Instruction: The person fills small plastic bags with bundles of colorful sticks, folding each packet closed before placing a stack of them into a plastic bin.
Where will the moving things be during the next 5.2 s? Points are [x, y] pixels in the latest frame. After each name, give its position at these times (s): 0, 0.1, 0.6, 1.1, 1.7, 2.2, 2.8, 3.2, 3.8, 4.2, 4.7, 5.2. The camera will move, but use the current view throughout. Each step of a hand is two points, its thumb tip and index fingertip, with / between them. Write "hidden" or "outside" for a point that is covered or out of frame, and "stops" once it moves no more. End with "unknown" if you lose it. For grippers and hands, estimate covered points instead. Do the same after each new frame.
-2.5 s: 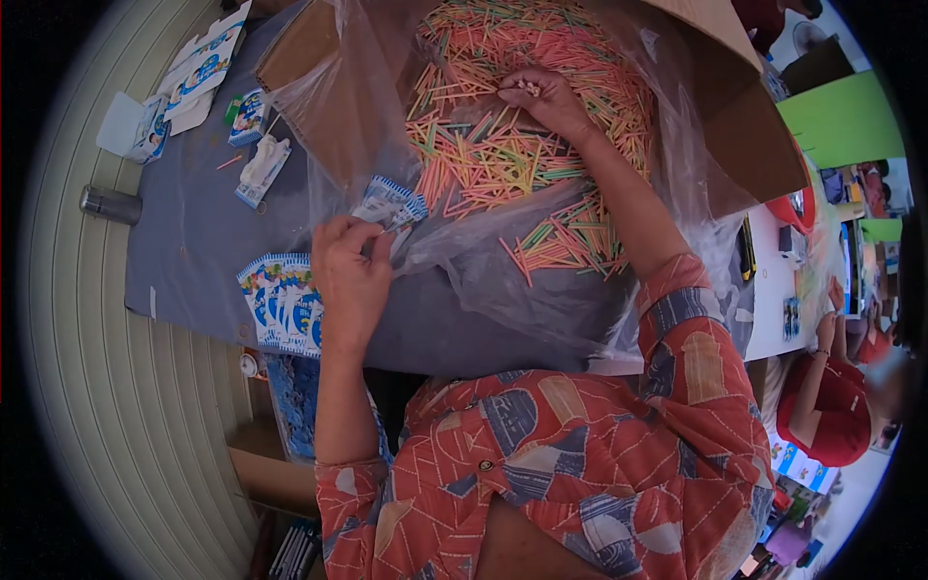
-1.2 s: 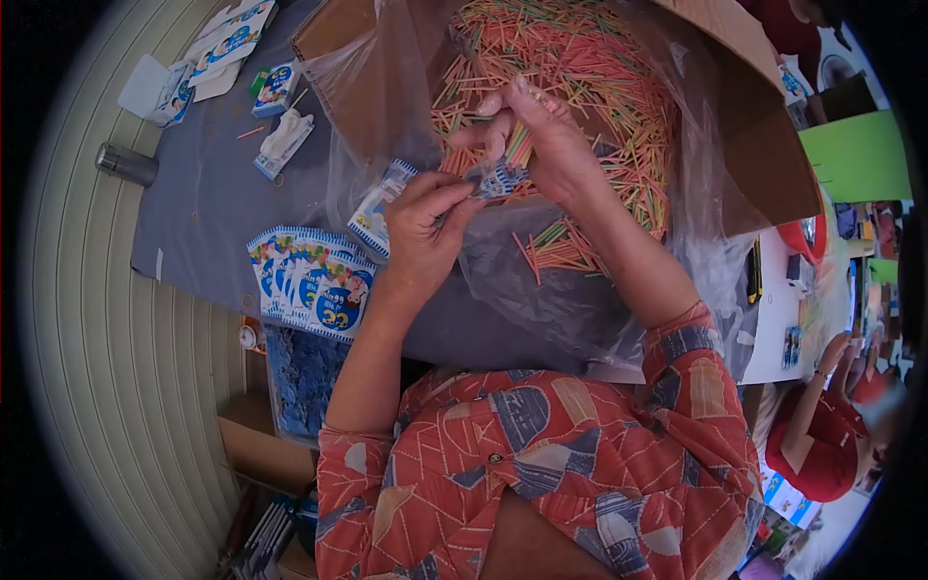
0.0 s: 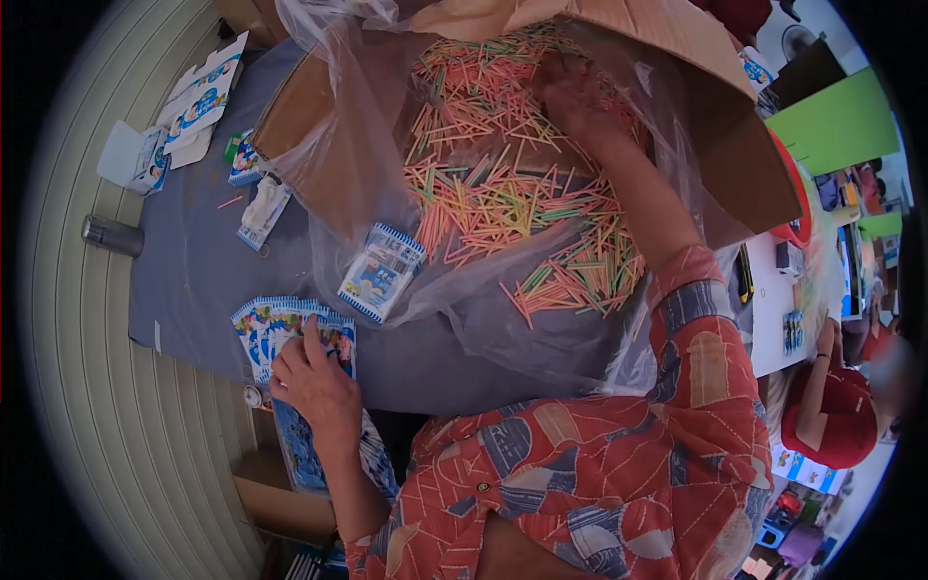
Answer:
blue and white plastic packet: [332, 348] [336, 354] [325, 369] stops
blue and white plastic packet: [381, 271] [381, 271] [386, 257] [389, 264] [386, 261] [415, 248] [452, 214] [450, 214] [437, 217] [438, 213] [436, 219] [432, 226]
bundle of colorful sticks: hidden hidden [582, 77] [554, 105] [505, 153] [460, 204] [522, 175] [526, 182] [512, 164] [513, 175] [503, 175] hidden
left hand: [327, 358]/[316, 330] [327, 360]/[314, 332] [401, 290]/[392, 273] [384, 283]/[386, 276] [385, 289]/[382, 278] [433, 258]/[423, 245] [467, 234]/[458, 223] [463, 234]/[454, 214] [450, 234]/[439, 219] [456, 234]/[439, 223] [465, 232]/[447, 225] [457, 225]/[448, 206]
right hand: [551, 85]/[547, 66] [552, 85]/[550, 67] [557, 77]/[561, 71] [535, 81]/[523, 88] [494, 124]/[462, 160] [466, 162]/[397, 205] [498, 161]/[444, 181] [487, 175]/[449, 183] [490, 131]/[444, 163] [519, 141]/[445, 152] [521, 132]/[439, 155] [435, 167]/[407, 160]

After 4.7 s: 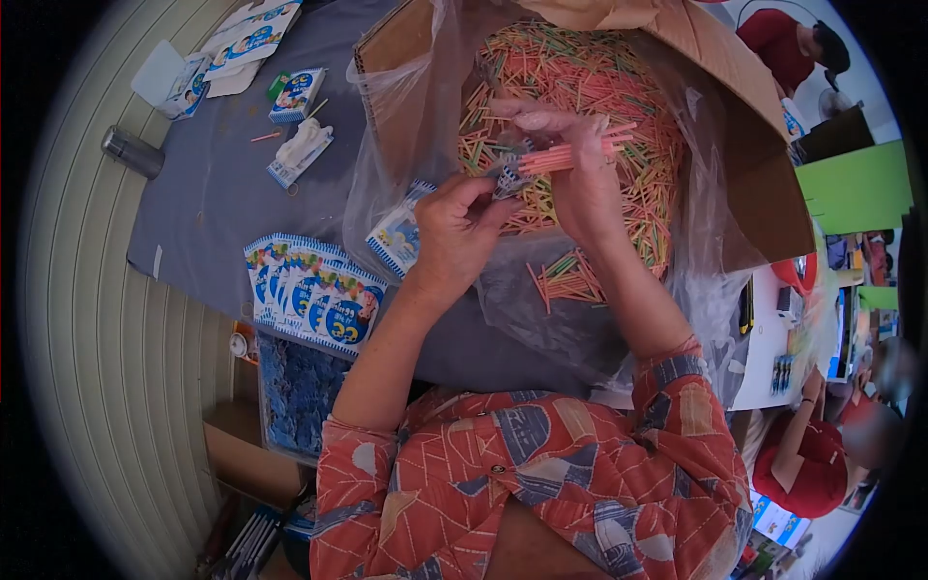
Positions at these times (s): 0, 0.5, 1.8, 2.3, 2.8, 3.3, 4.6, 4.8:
blue and white plastic packet: [497, 181] [494, 186] [379, 301] [379, 301] [379, 301] [379, 301] hidden hidden
blue and white plastic packet: [399, 231] [399, 231] [429, 218] [431, 220] [534, 194] [548, 228] [378, 289] [378, 289]
bundle of colorful sticks: hidden hidden [605, 83] [591, 126] [616, 164] [558, 218] hidden hidden
bundle of colorful sticks: hidden hidden hidden hidden hidden hidden [613, 114] [580, 130]
left hand: [514, 203]/[498, 192] [508, 195]/[504, 174] [427, 264]/[424, 242] [422, 255]/[424, 242] [515, 222]/[512, 208] [536, 242]/[537, 216] [427, 250]/[424, 234] [434, 252]/[429, 229]
right hand: [600, 117]/[516, 121] [517, 128]/[484, 118] [602, 92]/[607, 79] [567, 120]/[577, 107] [606, 140]/[530, 116] [558, 175]/[507, 141] [589, 95]/[579, 91] [549, 129]/[557, 108]

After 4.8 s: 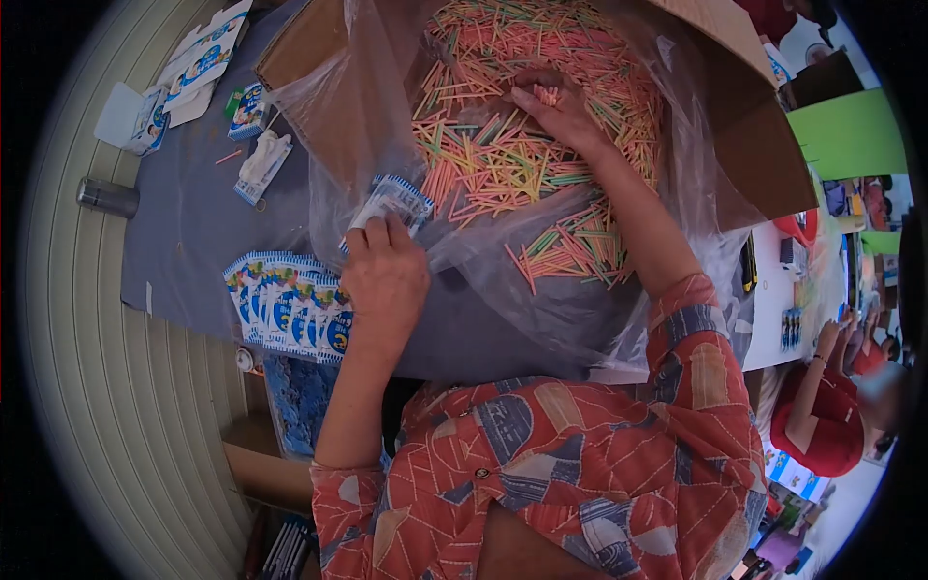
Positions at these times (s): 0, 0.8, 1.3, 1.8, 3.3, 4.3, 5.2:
blue and white plastic packet: [390, 212] [393, 215] [460, 192] [496, 187] [323, 337] stops
blue and white plastic packet: hidden hidden [366, 237] [366, 237] [393, 213] [404, 209] [468, 190]
bundle of colorful sticks: [547, 96] [593, 66] [518, 145] hidden hidden hidden hidden
bundle of colorful sticks: hidden hidden hidden hidden [570, 53] [603, 69] [503, 150]
left hand: [403, 248]/[394, 226] [380, 234]/[377, 225] [471, 206]/[462, 187] [489, 201]/[485, 177] [394, 244]/[392, 232] [403, 234]/[396, 228] [474, 203]/[465, 180]
right hand: [512, 99]/[520, 76] [570, 45]/[561, 45] [496, 118]/[424, 131] [526, 113]/[447, 101] [562, 63]/[558, 63] [586, 45]/[540, 34] [461, 138]/[417, 135]

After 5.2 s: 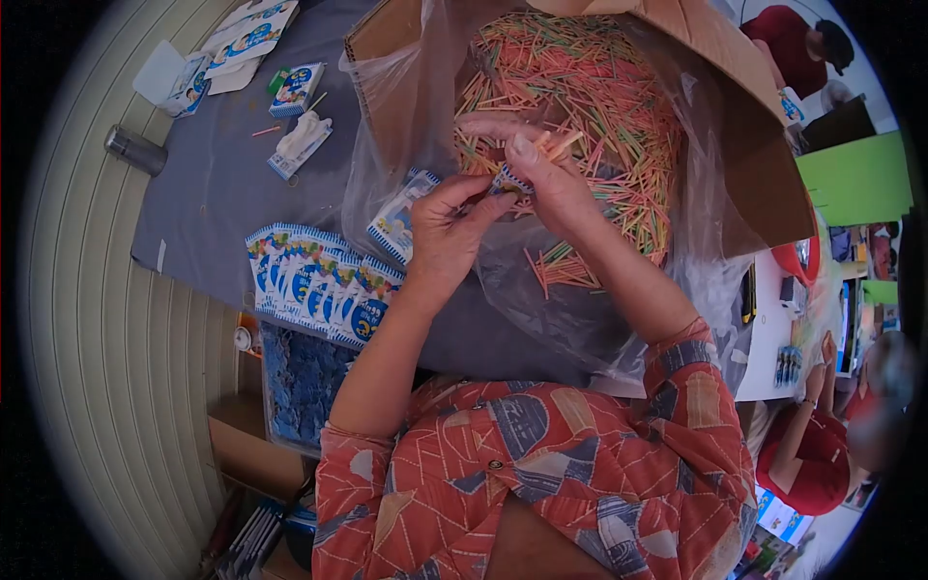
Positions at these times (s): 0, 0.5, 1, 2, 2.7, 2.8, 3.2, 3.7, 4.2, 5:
blue and white plastic packet: [503, 188] [498, 249] [396, 316] [400, 325] [400, 325] [400, 325] [400, 325] [400, 325] [400, 325] hidden
blue and white plastic packet: [402, 217] [402, 217] [402, 217] [430, 198] [428, 202] [425, 201] [428, 203] [503, 160] [427, 203] [548, 152]
bundle of colorful sticks: hidden hidden hidden hidden [634, 90] [635, 87] [576, 104] [624, 111] [615, 93] [605, 125]
left hand: [508, 200]/[502, 179] [495, 265]/[495, 242] [382, 312]/[376, 273] [429, 235]/[429, 206] [427, 227]/[421, 219] [430, 234]/[425, 223] [417, 223]/[416, 215] [501, 180]/[494, 166] [413, 231]/[415, 219] [539, 171]/[540, 159]
right hand: [510, 137]/[467, 130] [512, 203]/[466, 190] [591, 118]/[612, 113] [627, 155]/[632, 149] [621, 77]/[616, 78] [614, 69]/[609, 71] [553, 86]/[542, 102] [635, 75]/[586, 87] [587, 72]/[565, 71] [579, 97]/[542, 114]

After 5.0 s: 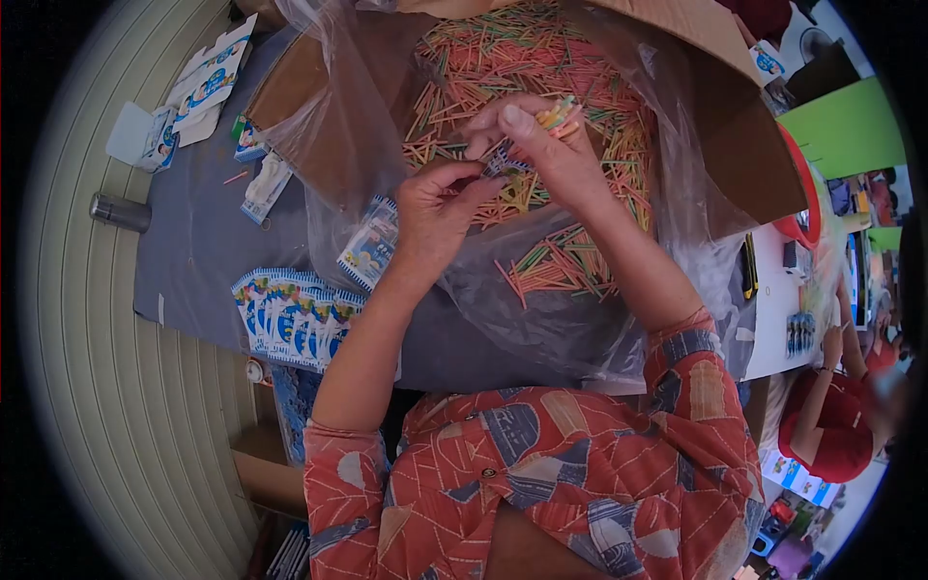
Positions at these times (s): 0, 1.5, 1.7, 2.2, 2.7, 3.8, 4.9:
blue and white plastic packet: [493, 164] [347, 316] [316, 326] stops
blue and white plastic packet: [371, 242] [371, 242] [386, 223] [379, 232] [389, 232] [478, 179] [425, 278]
bundle of colorful sticks: hidden hidden hidden [468, 72] [542, 81] [518, 141] hidden
left hand: [490, 184]/[490, 170] [363, 312]/[338, 285] [400, 265]/[388, 239] [395, 274]/[389, 256] [381, 258]/[378, 247] [483, 197]/[480, 182] [408, 271]/[410, 255]
right hand: [508, 102]/[477, 126] [519, 92]/[518, 85] [465, 84]/[476, 75] [477, 93]/[485, 87] [516, 66]/[508, 69] [475, 131]/[441, 155] [434, 246]/[409, 212]

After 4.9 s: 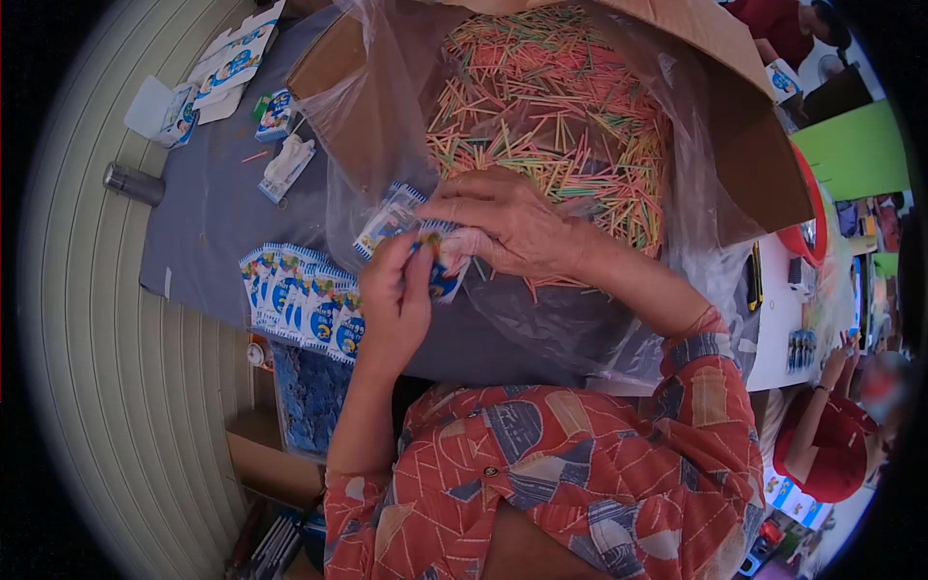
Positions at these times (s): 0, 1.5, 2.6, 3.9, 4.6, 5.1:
blue and white plastic packet: [441, 261] [327, 309] [327, 309] hidden hidden hidden
blue and white plastic packet: [389, 220] [405, 215] [503, 179] [375, 319] [380, 329] [380, 329]
blue and white plastic packet: hidden hidden [394, 226] [394, 226] [411, 204] [411, 209]
bundle of colorful sticks: hidden [556, 83] [537, 149] hidden hidden hidden
bundle of colorful sticks: hidden hidden hidden hidden [627, 102] [591, 109]
left hand: [424, 253]/[427, 238] [402, 255]/[398, 245] [495, 196]/[492, 176] [357, 325]/[350, 307] [414, 245]/[415, 229] [401, 231]/[401, 221]
right hand: [454, 228]/[432, 193] [526, 77]/[526, 89] [508, 130]/[469, 151] [608, 113]/[598, 102] [617, 96]/[619, 76] [552, 98]/[546, 103]

